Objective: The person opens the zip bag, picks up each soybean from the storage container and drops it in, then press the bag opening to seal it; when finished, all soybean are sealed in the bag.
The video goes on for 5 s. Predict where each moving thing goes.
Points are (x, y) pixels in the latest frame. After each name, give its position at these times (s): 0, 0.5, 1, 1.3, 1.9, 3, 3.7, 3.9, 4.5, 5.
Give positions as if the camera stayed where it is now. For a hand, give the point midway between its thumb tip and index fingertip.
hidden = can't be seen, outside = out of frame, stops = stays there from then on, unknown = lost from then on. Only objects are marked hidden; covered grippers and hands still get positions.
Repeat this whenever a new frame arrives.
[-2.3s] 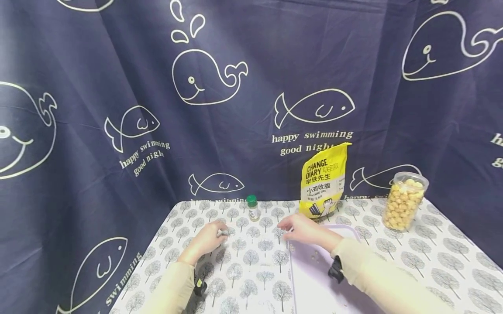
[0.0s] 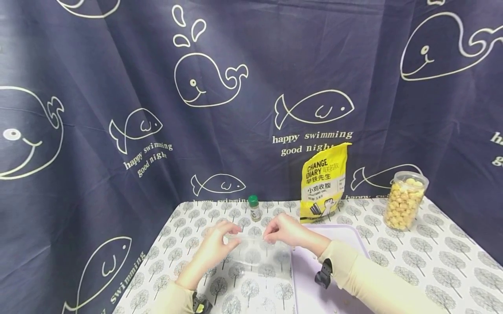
clear plastic zip bag: (255, 261) (258, 263) (261, 268) (262, 269) (264, 269) (266, 269) (270, 270) (273, 271) (273, 270) (269, 268)
left hand: (246, 239) (260, 241) (261, 241) (262, 241) (260, 243) (264, 251) (264, 254) (266, 258) (267, 257) (258, 235)

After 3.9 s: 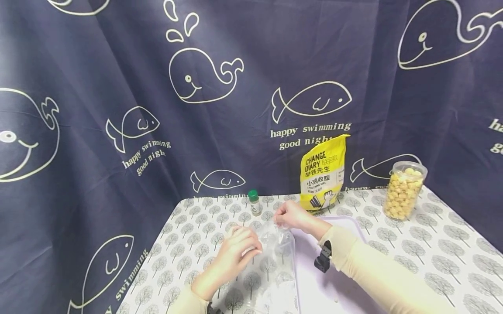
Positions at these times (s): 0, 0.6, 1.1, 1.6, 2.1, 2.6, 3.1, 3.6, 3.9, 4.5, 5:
clear plastic zip bag: (273, 265) (273, 264) (268, 261) (267, 261) (268, 261) (267, 257) stops
soybean: hidden hidden hidden hidden hidden hidden (315, 230) (312, 224) (295, 215) (264, 221) hidden
left hand: (266, 253) (267, 251) (259, 229) (259, 231) (261, 233) (256, 232) stops
right hand: (280, 223) (278, 219) (279, 219) (280, 220) (282, 221) (309, 221) (320, 231) (316, 224) (301, 216) (270, 222) (277, 216)

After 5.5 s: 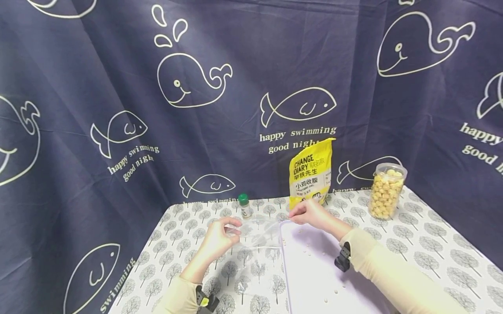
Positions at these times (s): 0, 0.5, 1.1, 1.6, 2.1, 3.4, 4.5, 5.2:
soybean: hidden (301, 231) (301, 232) (290, 221) (263, 216) hidden hidden hidden
soybean: hidden hidden hidden hidden hidden (299, 230) (293, 224) (256, 218)
right hand: (296, 219) (306, 230) (307, 231) (295, 220) (269, 217) (303, 228) (298, 225) (263, 220)

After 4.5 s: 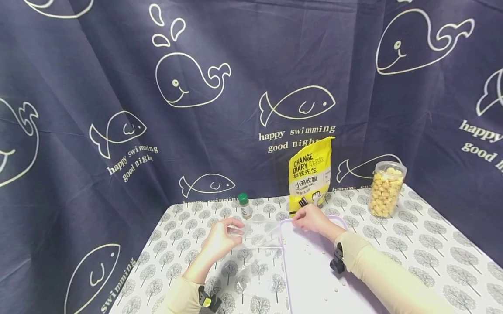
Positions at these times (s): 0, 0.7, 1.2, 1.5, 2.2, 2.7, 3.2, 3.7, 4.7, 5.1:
soybean: (293, 223) (256, 218) hidden hidden hidden hidden hidden hidden hidden hidden
soybean: hidden hidden hidden (285, 240) (283, 239) (283, 228) (267, 216) (261, 220) hidden hidden
right hand: (298, 224) (262, 219) (274, 213) (287, 226) (288, 238) (289, 229) (272, 216) (268, 220) (315, 240) (312, 245)

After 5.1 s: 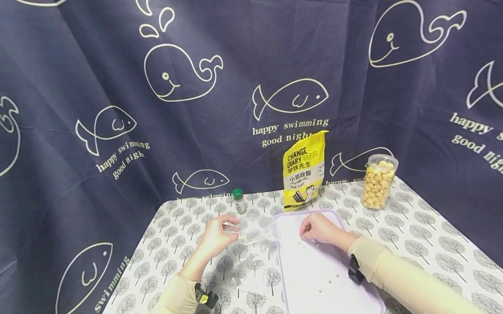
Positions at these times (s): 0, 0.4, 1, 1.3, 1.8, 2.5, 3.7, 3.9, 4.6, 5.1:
soybean: (302, 238) (289, 218) (258, 219) (258, 218) hidden hidden hidden hidden hidden hidden
soybean: hidden hidden hidden hidden hidden (281, 236) (262, 216) (255, 223) hidden hidden
right hand: (307, 239) (294, 219) (263, 219) (263, 218) (282, 217) (285, 237) (267, 217) (260, 223) (280, 212) (285, 235)

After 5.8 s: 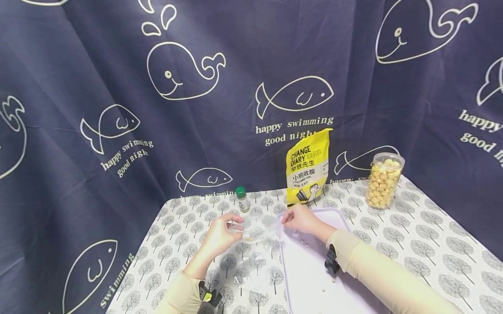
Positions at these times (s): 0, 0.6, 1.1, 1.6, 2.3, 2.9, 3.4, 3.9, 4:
soybean: (282, 224) (266, 212) (258, 221) hidden hidden hidden hidden hidden hidden
soybean: hidden hidden hidden hidden (299, 245) (269, 212) (249, 229) hidden hidden
right hand: (289, 226) (272, 213) (264, 221) (287, 222) (304, 246) (275, 215) (255, 231) (283, 214) (291, 218)

